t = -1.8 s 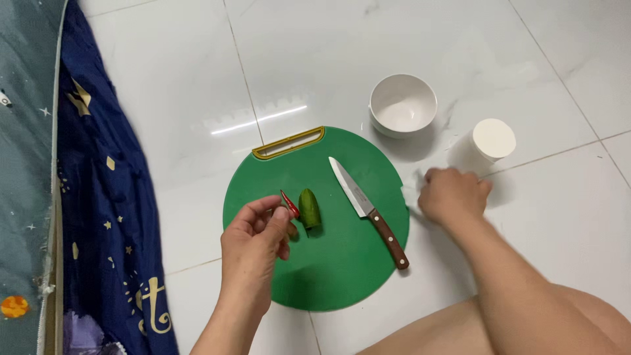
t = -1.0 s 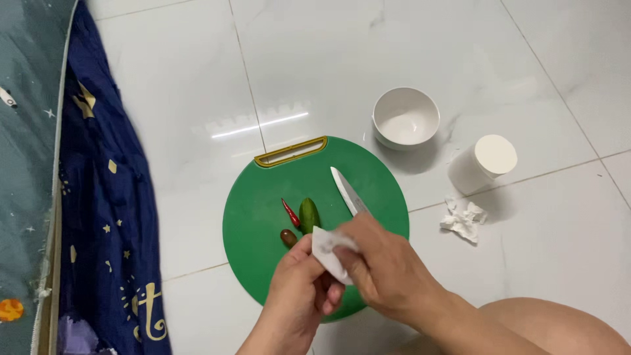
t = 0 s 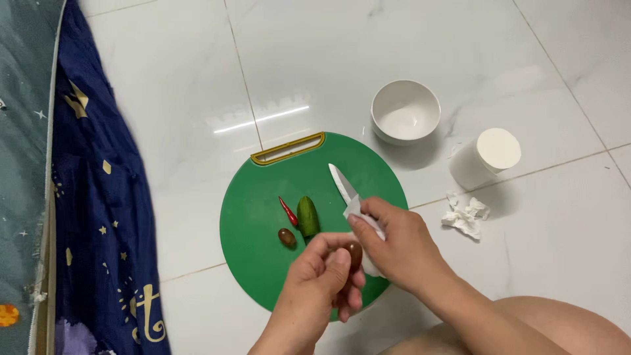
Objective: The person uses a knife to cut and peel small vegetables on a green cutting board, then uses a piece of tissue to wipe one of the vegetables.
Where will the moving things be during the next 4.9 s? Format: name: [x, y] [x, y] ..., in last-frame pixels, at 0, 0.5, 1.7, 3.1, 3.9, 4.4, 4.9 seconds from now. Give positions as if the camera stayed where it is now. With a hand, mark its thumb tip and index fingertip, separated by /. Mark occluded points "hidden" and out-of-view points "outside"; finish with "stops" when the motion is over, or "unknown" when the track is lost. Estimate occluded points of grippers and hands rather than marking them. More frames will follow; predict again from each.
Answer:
dark brown cherry tomato: [353, 255] [323, 240] [329, 238] [322, 251] [330, 246] [337, 245] [350, 252]
large white wet wipe: [363, 227] [356, 232] [364, 248] [351, 270] [362, 269] [370, 261] [368, 270]
left hand: [346, 251]/[361, 247] [330, 250]/[326, 239] [329, 242]/[334, 237] [333, 260]/[337, 236] [333, 255]/[337, 238] [344, 253]/[343, 233] [340, 256]/[347, 231]
right hand: [354, 220]/[358, 226] [358, 207]/[339, 216] [370, 224]/[351, 218] [343, 239]/[328, 237] [348, 226]/[342, 240] [349, 228]/[341, 219] [357, 226]/[337, 227]

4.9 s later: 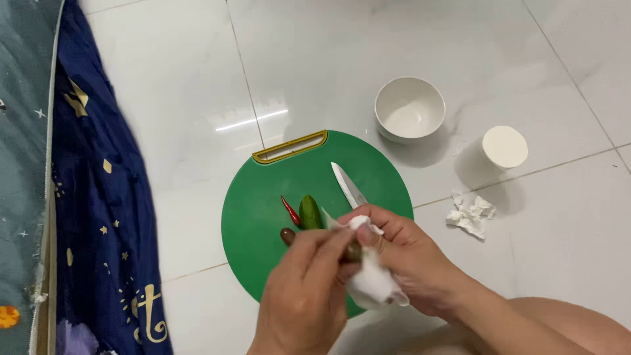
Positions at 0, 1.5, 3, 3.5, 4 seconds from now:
dark brown cherry tomato: [352, 252] hidden [337, 255] [326, 251] [321, 243]
large white wet wipe: [371, 271] [359, 270] [358, 268] [354, 263] [357, 254]
left hand: [341, 257]/[349, 232] [334, 260]/[330, 229] [340, 266]/[328, 227] [331, 269]/[323, 225] [328, 253]/[322, 230]
right hand: [359, 226]/[339, 227] [343, 238]/[335, 241] [348, 231]/[345, 241] [345, 246]/[344, 248] [359, 234]/[355, 235]

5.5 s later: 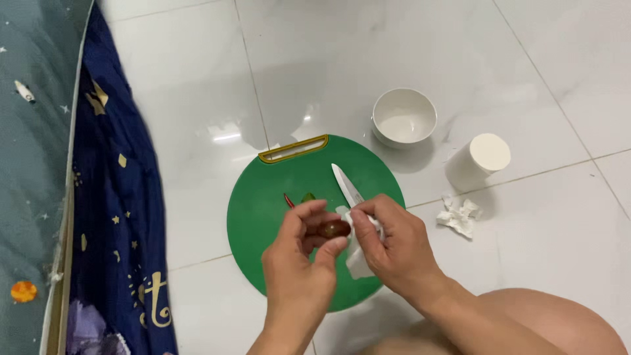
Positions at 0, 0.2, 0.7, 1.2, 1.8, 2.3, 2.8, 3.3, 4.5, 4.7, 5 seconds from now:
dark brown cherry tomato: [335, 229] [339, 218] [349, 222] [349, 225] [325, 262] [324, 231] [321, 231] hidden [334, 238] [303, 224] [313, 229]
large white wet wipe: [358, 247] [363, 248] [371, 254] [381, 263] [361, 302] [353, 259] [354, 260] [349, 258] [353, 252] [343, 262] [335, 268]
left hand: [339, 241]/[327, 206] [344, 229]/[332, 194] [353, 233]/[356, 195] [355, 236]/[341, 203] [334, 272]/[317, 236] [319, 234]/[323, 217] [315, 233]/[322, 220] [328, 250]/[335, 225] [336, 246]/[330, 231] [282, 222]/[315, 215] [301, 229]/[325, 230]
right hand: [359, 215]/[359, 223] [365, 213]/[360, 219] [372, 224]/[371, 221] [380, 226]/[374, 220] [350, 269]/[346, 269] [343, 224]/[343, 222] [348, 228]/[348, 230] [341, 233]/[341, 231] [346, 211]/[337, 213] [334, 235]/[326, 223] [329, 251]/[319, 244]

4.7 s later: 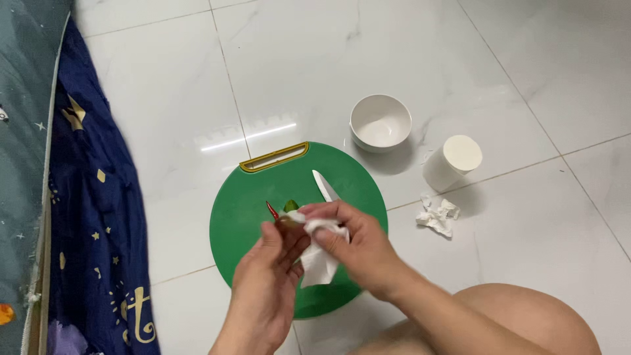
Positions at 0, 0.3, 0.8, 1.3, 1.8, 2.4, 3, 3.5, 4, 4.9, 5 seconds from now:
dark brown cherry tomato: [287, 226] [296, 229] [314, 236] [302, 227] [320, 234] [311, 232] [284, 226] [287, 231] [306, 233] stops
large white wet wipe: [319, 252] [307, 258] [331, 264] [332, 255] [332, 283] [328, 276] [389, 189] [390, 200] stops
small crumpled white tissue: [438, 215] [438, 215] [438, 215] [438, 215] [438, 215] [438, 215] [438, 215] [431, 221] [297, 242] [290, 221] [298, 227]
left hand: [267, 223]/[299, 217] [285, 231]/[308, 231] [305, 245]/[314, 218] [299, 241]/[298, 224] [324, 246]/[319, 221] [313, 239]/[311, 220] [293, 235]/[282, 222] [296, 240]/[285, 226] [307, 243]/[315, 230] [302, 238]/[295, 225] [303, 242]/[303, 227]
right hand: [315, 234]/[308, 223] [309, 247]/[301, 241] [321, 222]/[319, 223] [336, 209]/[314, 214] [328, 225]/[305, 220] [336, 213]/[311, 215] [390, 187]/[383, 175] [444, 209]/[439, 203] [340, 239]/[336, 225] [316, 236]/[303, 211] [314, 236]/[307, 216]

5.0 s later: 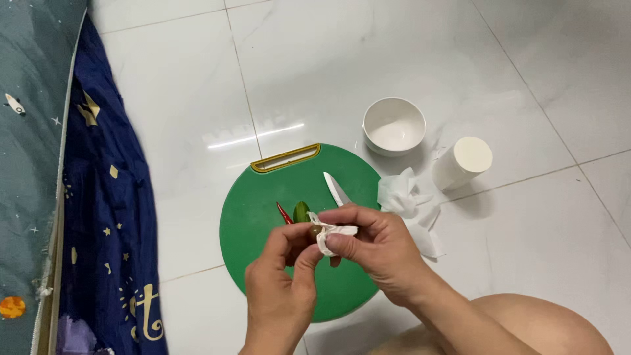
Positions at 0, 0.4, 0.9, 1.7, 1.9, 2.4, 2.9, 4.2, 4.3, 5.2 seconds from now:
dark brown cherry tomato: [315, 233] [331, 243] [317, 235] [330, 228] [330, 233] [330, 233] hidden [321, 239] [327, 231] [332, 223]
small crumpled white tissue: [332, 236] [331, 229] [332, 240] [333, 235] [330, 242] [324, 245] [323, 239] [295, 239] [305, 241] [338, 242]
left hand: [316, 246]/[316, 230] [330, 252]/[330, 241] [319, 244]/[314, 229] [326, 249]/[328, 243] [317, 243]/[320, 239] [321, 244]/[323, 244] [322, 245]/[322, 247] [309, 238]/[315, 245] [321, 243]/[320, 249] [343, 254]/[341, 256]
right hand: [327, 240]/[320, 219] [338, 224]/[335, 223] [331, 238]/[317, 231] [334, 232]/[322, 217] [333, 240]/[320, 228] [328, 241]/[314, 230] [328, 239]/[316, 225] [322, 248]/[318, 230] [328, 237]/[322, 220] [341, 222]/[324, 212]

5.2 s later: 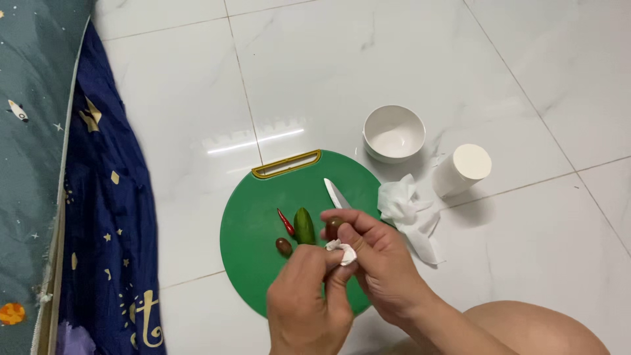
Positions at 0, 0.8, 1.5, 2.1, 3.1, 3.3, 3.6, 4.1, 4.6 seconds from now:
dark brown cherry tomato: [333, 229] [329, 226] [326, 224] hidden [324, 226] [320, 231] [319, 232] [319, 238] [324, 243]
small crumpled white tissue: [341, 252] [319, 236] [323, 235] [305, 229] [294, 235] [289, 233] [295, 232] [299, 236] [295, 226]
left hand: [344, 260]/[342, 262] [321, 247]/[319, 251] [328, 247]/[326, 251] [304, 239]/[309, 249] [290, 227]/[305, 229] [287, 229]/[292, 235] [294, 231]/[307, 236] [299, 238]/[301, 247] [297, 236]/[297, 242]
right hand: [342, 228]/[324, 218] [326, 242]/[307, 230] [333, 228]/[315, 215] [337, 247]/[315, 239] [331, 233]/[319, 212] [324, 240]/[316, 224] [321, 244]/[319, 223] [321, 252]/[323, 235] [327, 255]/[322, 238]

